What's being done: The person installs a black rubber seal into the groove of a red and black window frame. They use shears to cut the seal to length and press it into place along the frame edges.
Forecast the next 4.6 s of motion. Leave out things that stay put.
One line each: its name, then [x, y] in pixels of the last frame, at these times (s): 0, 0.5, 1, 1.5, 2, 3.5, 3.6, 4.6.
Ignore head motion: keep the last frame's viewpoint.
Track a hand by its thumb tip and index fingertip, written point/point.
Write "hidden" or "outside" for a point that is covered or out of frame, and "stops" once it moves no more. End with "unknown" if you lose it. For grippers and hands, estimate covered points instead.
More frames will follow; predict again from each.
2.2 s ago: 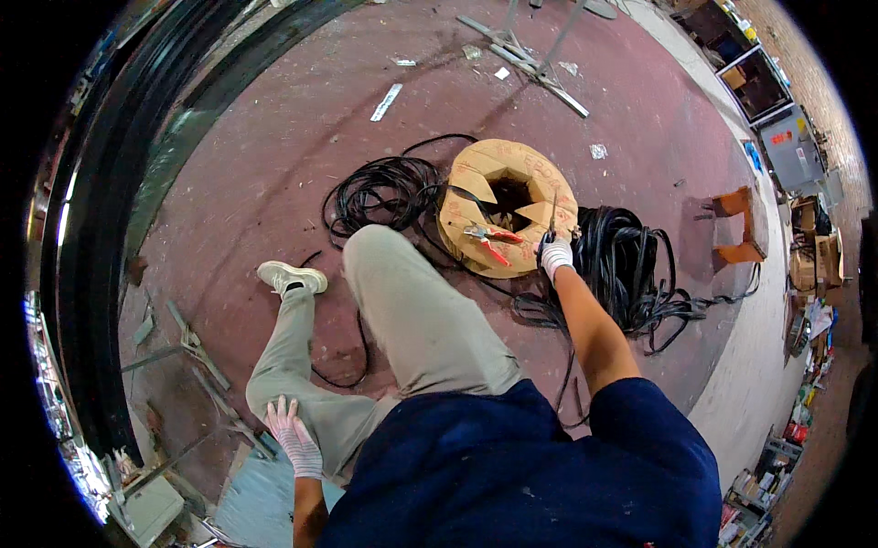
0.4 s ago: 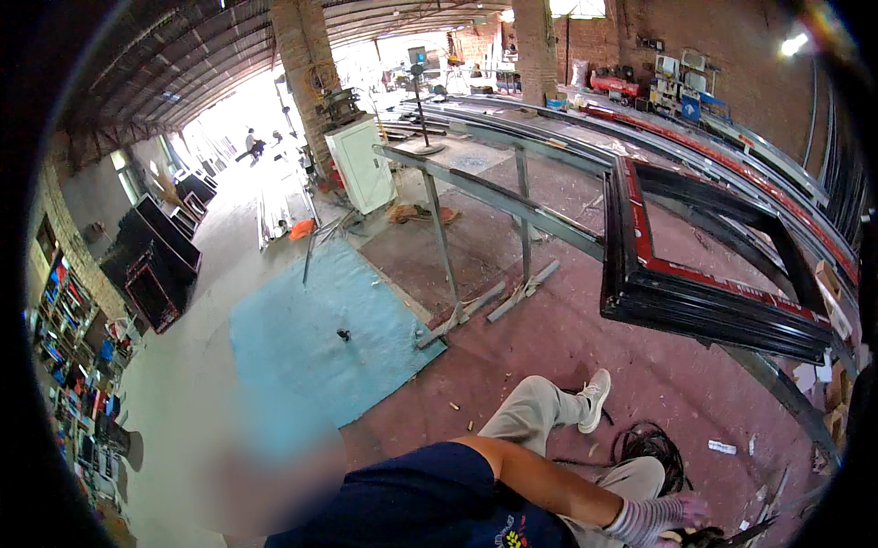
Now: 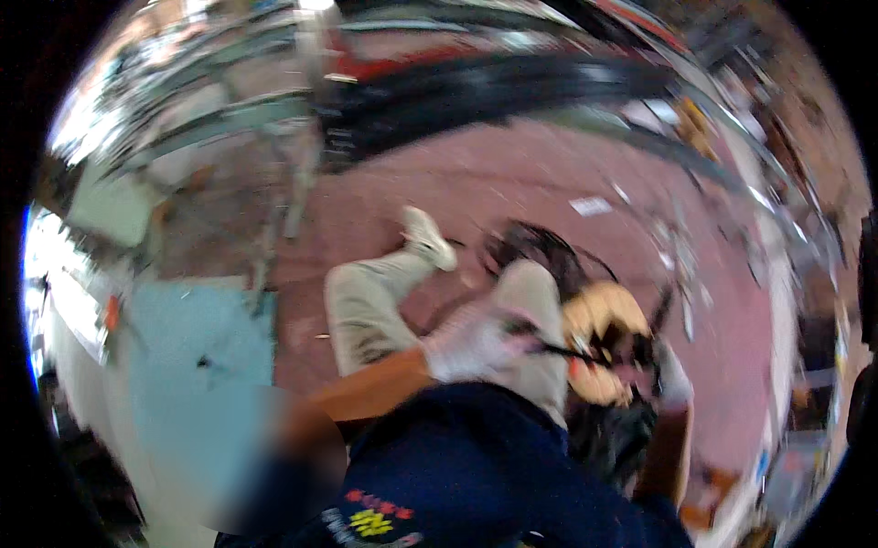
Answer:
large metal shears: [656, 326] [596, 308] [657, 271] [653, 233] [582, 277] [582, 294] [577, 298] [571, 312]
black rubber seal strip: [560, 351] [550, 353] [539, 338] [539, 309] [487, 313] [505, 312] [503, 315] [522, 287]
left hand: [530, 346]/[533, 335] [528, 349]/[533, 338] [454, 346]/[460, 343] [484, 313]/[490, 322] [464, 315]/[474, 311] [477, 322]/[465, 278] [480, 320]/[464, 270] [450, 269]/[456, 257]
right hand: [621, 365]/[629, 353] [574, 345]/[583, 320] [620, 322]/[629, 307] [603, 287]/[610, 262] [489, 286]/[504, 267] [480, 324]/[485, 297] [478, 328]/[482, 302] [515, 328]/[519, 314]

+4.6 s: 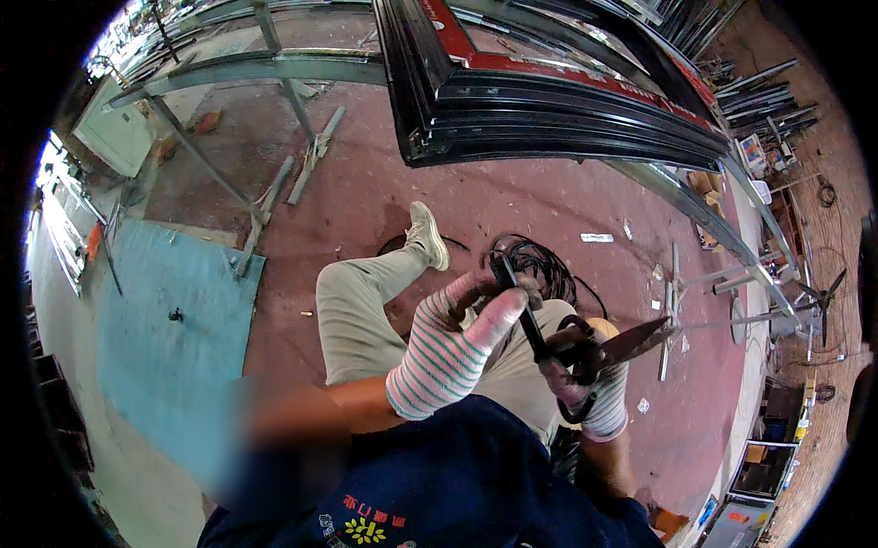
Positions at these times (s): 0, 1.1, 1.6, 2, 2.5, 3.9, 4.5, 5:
large metal shears: [601, 355] [560, 378] [553, 382] [531, 376] [531, 380] [531, 384] [530, 390] [540, 360]
black rubber seal strip: [521, 304] [496, 331] [489, 325] [480, 318] [480, 352] [478, 361] [475, 367] [481, 328]
left hand: [513, 302]/[516, 288] [486, 342]/[489, 334] [483, 335]/[485, 328] [477, 329]/[477, 330] [478, 332]/[478, 341] [477, 340]/[477, 347] [474, 343]/[476, 350] [476, 336]/[478, 339]
right hand: [546, 361]/[551, 348] [550, 408]/[558, 402] [552, 418]/[554, 410] [519, 408]/[534, 402] [519, 406]/[541, 404] [517, 418]/[540, 411] [511, 422]/[534, 409] [530, 398]/[526, 391]

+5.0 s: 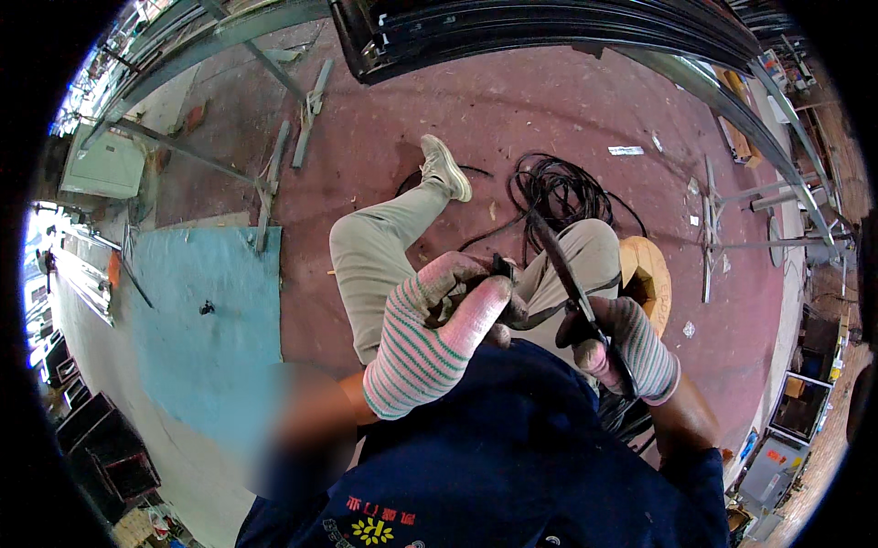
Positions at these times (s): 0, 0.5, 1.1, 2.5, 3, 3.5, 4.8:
large metal shears: [582, 303] [572, 336] [567, 335] [568, 329] [563, 336] [557, 335] [702, 249]
black rubber seal strip: [503, 271] [507, 274] [504, 274] [503, 274] [504, 271] [500, 272] [561, 159]
left hand: [498, 283]/[503, 285] [512, 292]/[510, 293] [511, 294]/[504, 297] [503, 289]/[499, 294] [506, 286]/[502, 295] [504, 287]/[498, 297] [546, 171]/[545, 156]
right hand: [573, 357]/[568, 338] [566, 378]/[574, 360] [559, 377]/[561, 356] [561, 379]/[563, 351] [552, 381]/[565, 359] [545, 375]/[561, 364] [600, 231]/[645, 202]

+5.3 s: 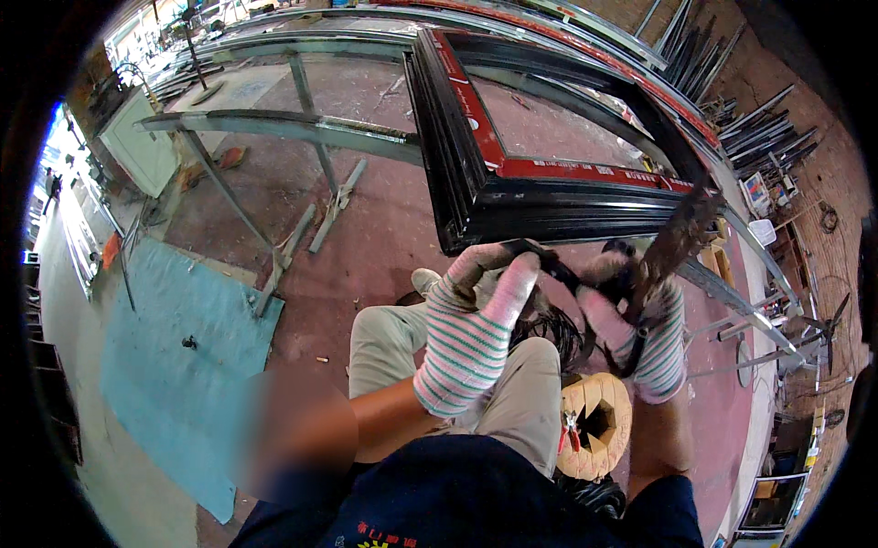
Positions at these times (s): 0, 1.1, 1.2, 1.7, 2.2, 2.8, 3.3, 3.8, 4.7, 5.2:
large metal shears: [650, 274] [601, 190] [604, 191] [610, 185] [657, 272] [559, 427] [535, 439] [526, 435] [517, 428] [514, 425]
black rubber seal strip: [551, 263] [570, 261] [571, 260] [567, 262] [559, 253] [510, 396] [510, 380] [505, 380] [498, 379] [498, 377]
left hand: [523, 261]/[523, 252] [508, 201]/[463, 141] [511, 201]/[464, 144] [509, 202]/[464, 146] [518, 330]/[499, 269] [498, 394]/[508, 384] [500, 380]/[505, 379] [494, 374]/[500, 385] [491, 376]/[492, 386] [490, 374]/[492, 382]
right hand: [580, 294]/[585, 273] [577, 204]/[574, 183] [579, 201]/[575, 182] [582, 203]/[576, 187] [585, 286]/[587, 255] [543, 462]/[546, 463] [527, 471]/[521, 447] [519, 466]/[511, 449] [513, 457]/[499, 448] [502, 457]/[487, 453]

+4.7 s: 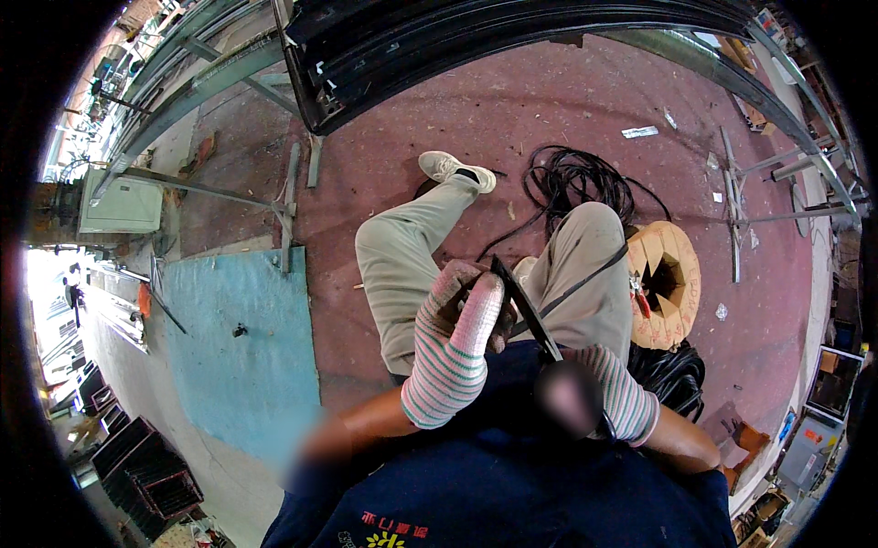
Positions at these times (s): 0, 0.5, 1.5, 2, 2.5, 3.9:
large metal shears: [545, 341] [546, 332] [579, 335] [583, 333] [586, 336] [660, 209]
black rubber seal strip: [499, 278] [500, 274] [497, 287] [493, 306] [498, 304] [519, 313]
left hand: [485, 277]/[493, 289] [486, 274]/[494, 282] [482, 287]/[494, 281] [467, 306]/[482, 268] [464, 282]/[501, 319] [474, 296]/[487, 289]
right hand: [539, 393]/[529, 368] [531, 386]/[519, 373] [544, 380]/[579, 346] [550, 376]/[611, 338] [551, 388]/[612, 348] [631, 220]/[653, 200]

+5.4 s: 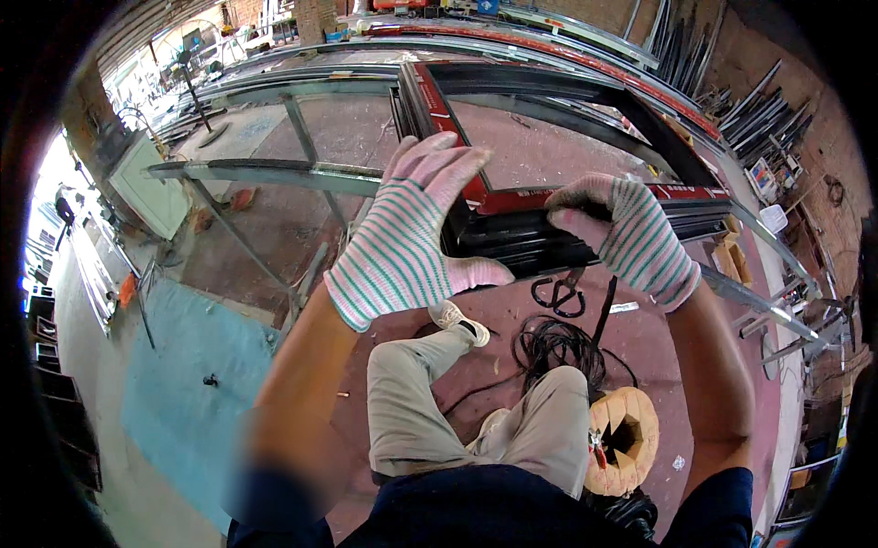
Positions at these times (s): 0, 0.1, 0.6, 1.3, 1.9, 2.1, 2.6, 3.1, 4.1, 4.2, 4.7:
black rubber seal strip: [606, 304] [607, 310] [592, 305] [569, 297] [567, 287] [567, 285] [559, 291] [557, 292] [571, 282] [571, 283] [564, 240]
left hand: [498, 280]/[481, 154] [504, 268]/[496, 162] [499, 226]/[522, 186] [493, 223]/[504, 175] [501, 255]/[487, 157] [504, 252]/[495, 155] [501, 246]/[496, 158] [498, 248]/[495, 163] [499, 257]/[496, 167] [499, 258]/[497, 167] [473, 227]/[501, 185]
right hand: [555, 221]/[557, 210] [546, 223]/[557, 214] [545, 228]/[562, 205] [529, 220]/[522, 174] [522, 226]/[518, 185] [508, 234]/[509, 185] [510, 242]/[514, 181] [490, 237]/[509, 184] [514, 236]/[522, 194] [513, 235]/[523, 193] [595, 263]/[606, 235]

